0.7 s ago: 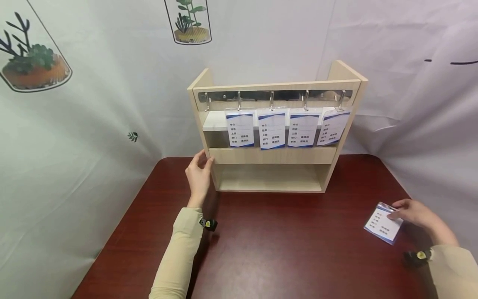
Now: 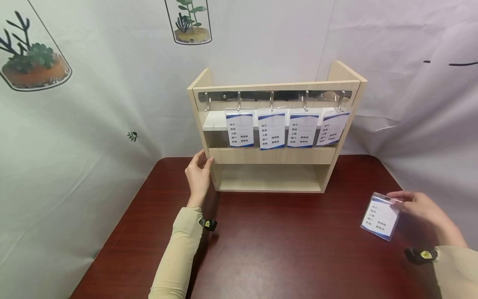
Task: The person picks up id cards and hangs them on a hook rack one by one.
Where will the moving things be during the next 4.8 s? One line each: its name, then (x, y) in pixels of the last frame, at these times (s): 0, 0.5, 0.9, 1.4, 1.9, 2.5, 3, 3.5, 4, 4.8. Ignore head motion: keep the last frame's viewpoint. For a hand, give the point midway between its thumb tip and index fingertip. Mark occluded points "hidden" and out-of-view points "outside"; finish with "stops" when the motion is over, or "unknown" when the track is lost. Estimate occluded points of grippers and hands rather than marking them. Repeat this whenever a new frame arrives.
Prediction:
blue and white ID card in clear holder: (381, 217) (372, 209) (358, 198) (337, 187) (321, 180) (304, 171) (287, 164) (270, 157) (255, 152) (231, 137)
right hand: (393, 202) (380, 194) (366, 182) (343, 171) (327, 163) (309, 152) (292, 144) (274, 137) (258, 130) (233, 115)

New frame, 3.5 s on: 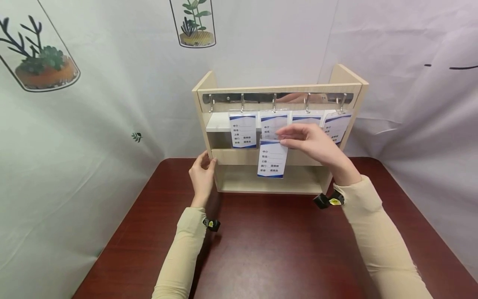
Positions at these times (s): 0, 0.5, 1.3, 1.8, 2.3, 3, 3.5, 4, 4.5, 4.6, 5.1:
blue and white ID card in clear holder: (273, 158) (258, 152) (235, 138) (218, 133) (212, 134) (209, 135) (210, 135) (210, 134) (210, 132) (210, 132) (217, 132)
right hand: (276, 138) (261, 131) (237, 116) (218, 108) (208, 106) (208, 107) (207, 108) (208, 108) (210, 111) (210, 111) (218, 110)

